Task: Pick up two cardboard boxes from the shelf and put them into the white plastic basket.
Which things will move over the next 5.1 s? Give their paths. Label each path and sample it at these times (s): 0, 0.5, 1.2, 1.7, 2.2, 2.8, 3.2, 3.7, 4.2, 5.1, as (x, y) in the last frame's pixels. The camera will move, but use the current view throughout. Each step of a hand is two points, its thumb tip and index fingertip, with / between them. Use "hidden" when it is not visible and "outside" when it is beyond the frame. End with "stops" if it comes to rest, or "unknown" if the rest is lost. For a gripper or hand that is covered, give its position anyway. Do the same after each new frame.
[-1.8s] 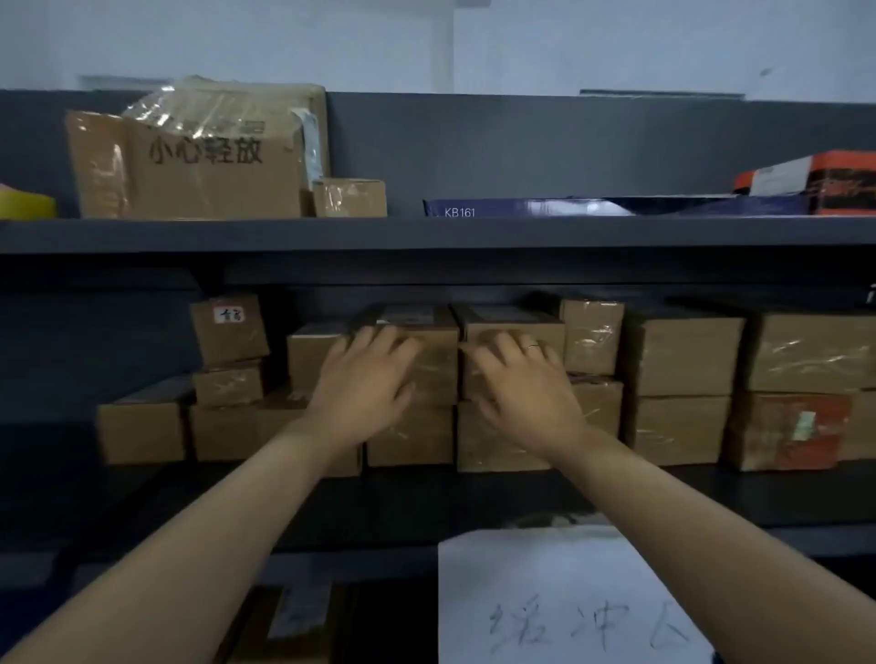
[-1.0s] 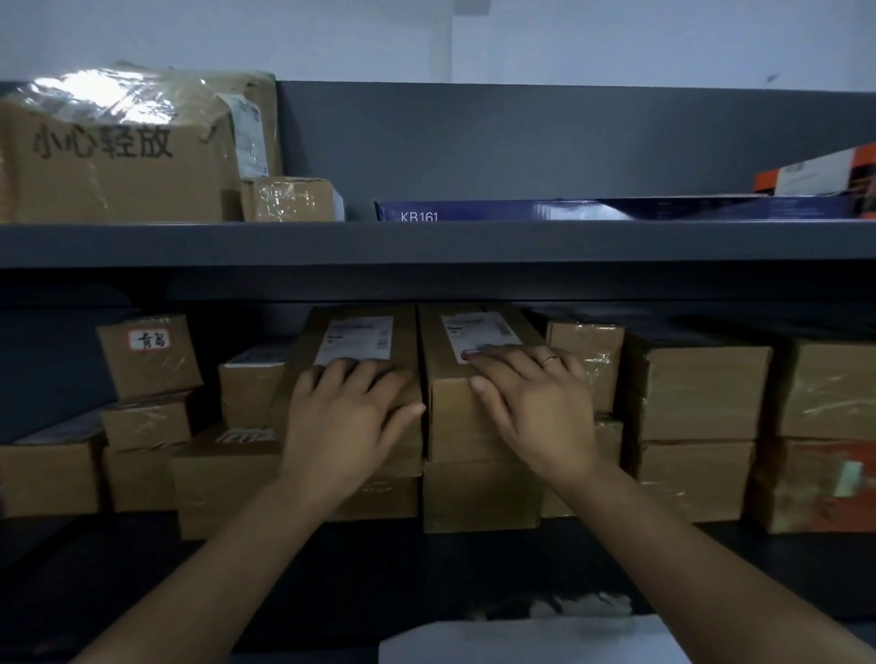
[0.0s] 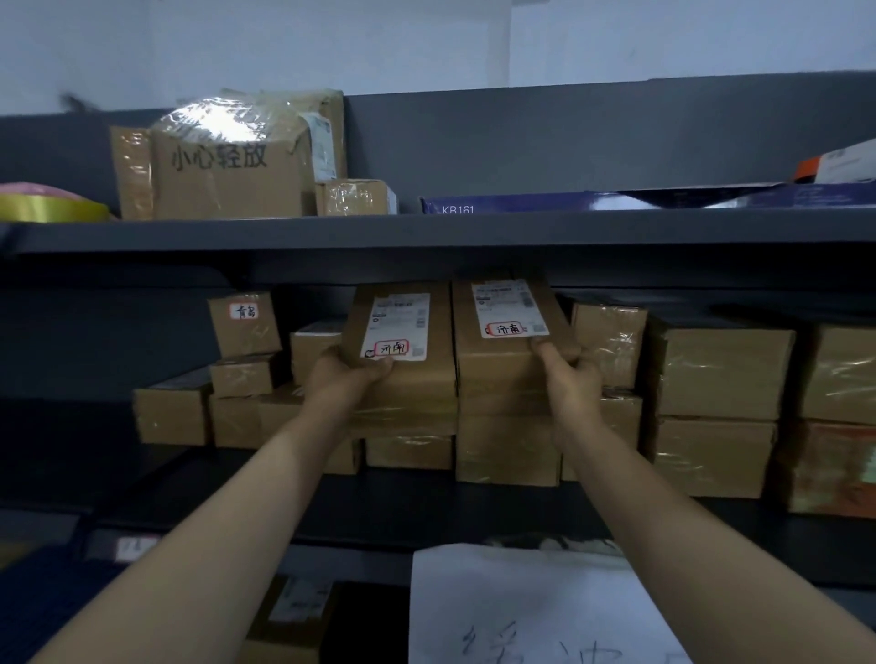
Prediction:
brown cardboard box with white label: (397, 353) (359, 383) outside hidden outside outside outside outside outside hidden
brown cardboard box with white label: (509, 342) (504, 374) hidden hidden hidden hidden outside outside outside hidden
left hand: (392, 357)/(365, 350) (325, 380)/(318, 370) outside unknown
right hand: (537, 336)/(553, 343) (576, 373)/(595, 376) unknown

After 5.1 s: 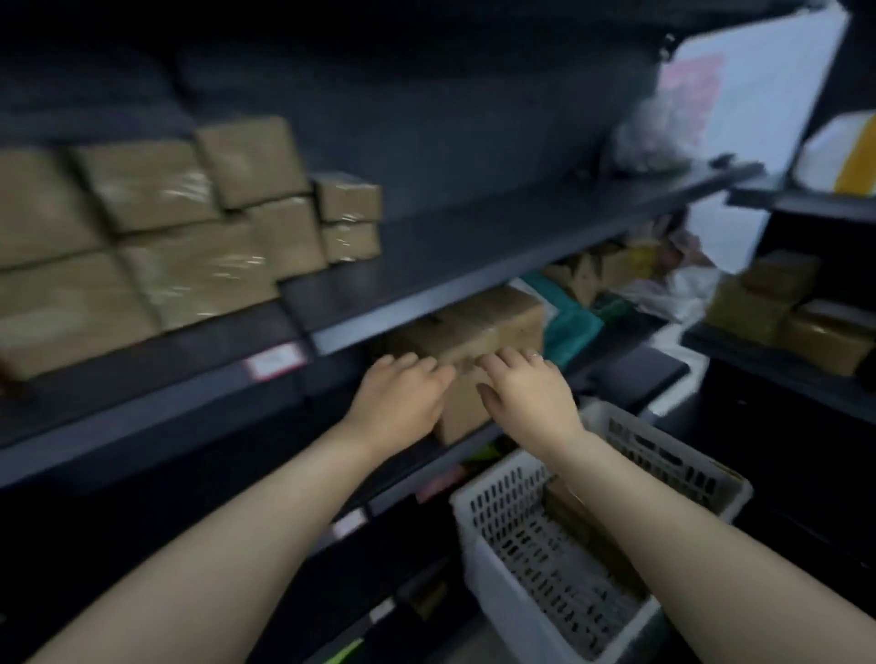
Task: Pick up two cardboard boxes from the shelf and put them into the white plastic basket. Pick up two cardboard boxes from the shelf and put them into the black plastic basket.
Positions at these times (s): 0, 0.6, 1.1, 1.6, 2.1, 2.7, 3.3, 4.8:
left hand: (435, 401)/(432, 400) outside unknown
right hand: (486, 396)/(485, 373) outside unknown

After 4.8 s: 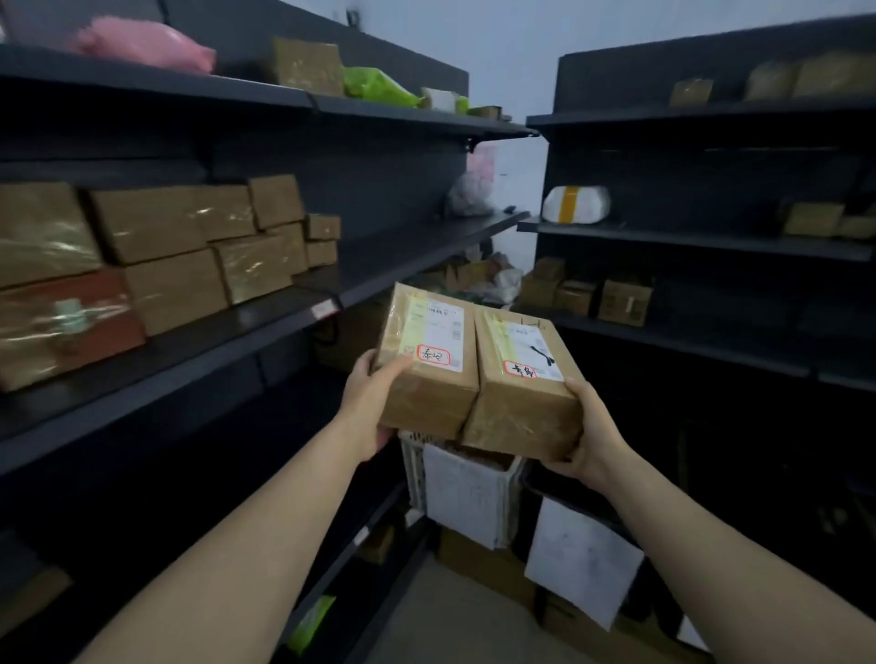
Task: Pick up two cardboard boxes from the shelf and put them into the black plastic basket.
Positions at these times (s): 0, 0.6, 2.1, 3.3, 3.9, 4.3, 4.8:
cardboard box with yellow-white label: (428, 359) (549, 353) (637, 483) (691, 423) hidden hidden hidden
cardboard box with black scribble on label: (524, 383) (619, 379) (707, 501) hidden hidden hidden hidden
left hand: (411, 357)/(393, 351) (535, 343)/(522, 352) (623, 490)/(619, 479) (558, 344)/(551, 339) outside outside outside
right hand: (561, 377)/(552, 393) (642, 362)/(636, 379) (722, 514)/(724, 510) (581, 338)/(575, 328) (102, 329)/(81, 309) outside outside

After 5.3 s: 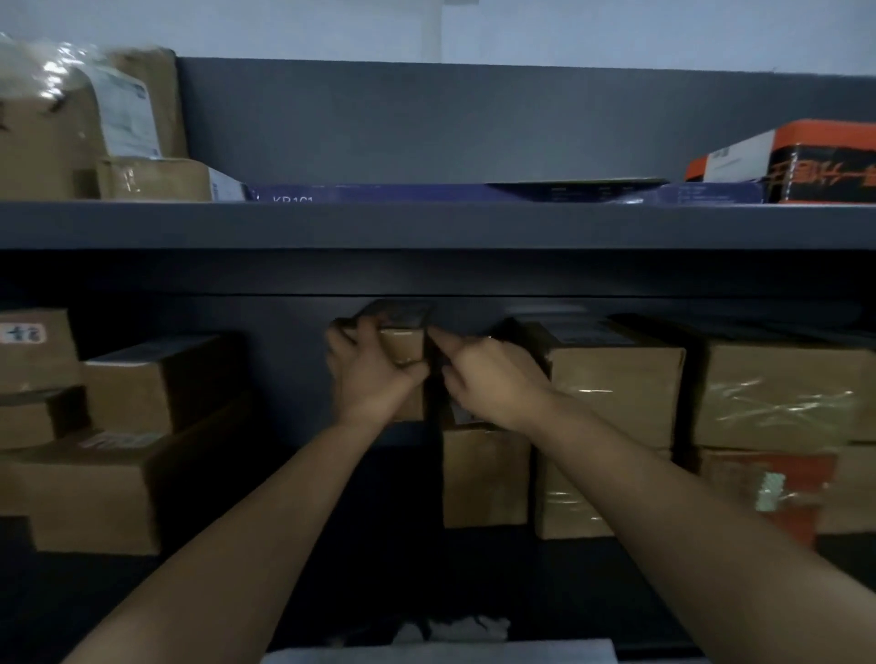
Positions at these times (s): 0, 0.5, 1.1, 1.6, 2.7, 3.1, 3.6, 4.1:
small taped cardboard box: (393, 363) (349, 445) (340, 462) stops
small taped cardboard box: (485, 468) (437, 458) (446, 483) stops
brown cardboard box with white label: (606, 383) (606, 383) (583, 387) (612, 369) (515, 405) (509, 400) (492, 428) (559, 433)
brown cardboard box with pen mark: (582, 500) (582, 500) (582, 500) (582, 500) (582, 500) (608, 502) (611, 515) (576, 589)
left hand: (424, 362)/(376, 317) (387, 452)/(348, 407) (555, 390)/(531, 345) (600, 342)/(554, 357) (486, 406)/(475, 427) (452, 420)/(468, 425) (435, 454)/(443, 458) (475, 474)/(508, 477)
right hand: (444, 363)/(428, 326) (386, 422)/(422, 422) (569, 347)/(584, 317) (630, 377)/(608, 367) (604, 486)/(582, 426) (645, 510)/(607, 460) (655, 480)/(656, 500) (615, 513)/(593, 557)

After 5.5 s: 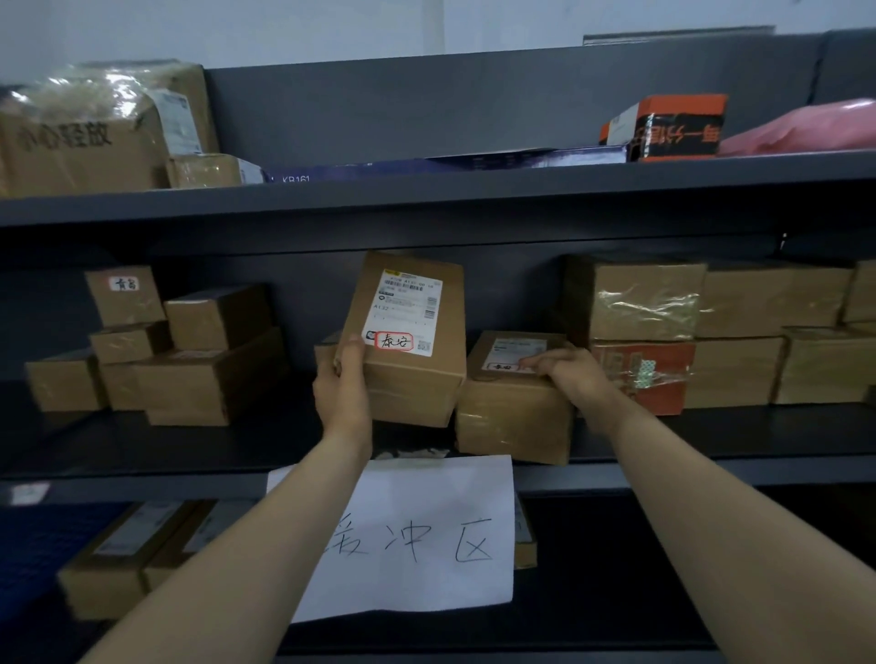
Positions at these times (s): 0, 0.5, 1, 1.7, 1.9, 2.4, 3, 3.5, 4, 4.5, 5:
brown cardboard box with white label: (405, 337) (395, 356) (545, 396) outside outside outside outside outside outside stops
brown cardboard box with pen mark: (516, 396) (522, 390) (747, 527) hidden hidden hidden hidden hidden outside outside outside
left hand: (352, 336)/(353, 338) (336, 369)/(342, 369) (471, 426)/(481, 409) outside outside outside outside outside outside outside outside
right hand: (529, 365)/(522, 361) (552, 372)/(536, 377) (837, 530)/(804, 506) unknown

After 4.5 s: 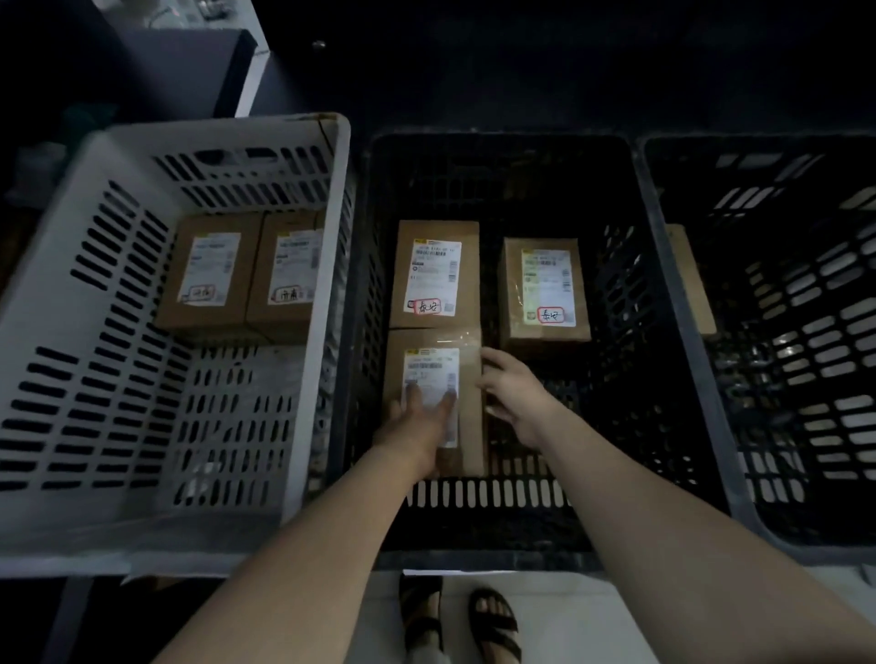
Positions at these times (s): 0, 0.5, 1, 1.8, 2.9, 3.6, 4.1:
brown cardboard box with pen mark: (434, 401) (444, 423) stops
left hand: (453, 442)/(456, 393) (419, 398)/(418, 373) unknown
right hand: (478, 381)/(476, 354) (480, 370)/(459, 334) unknown

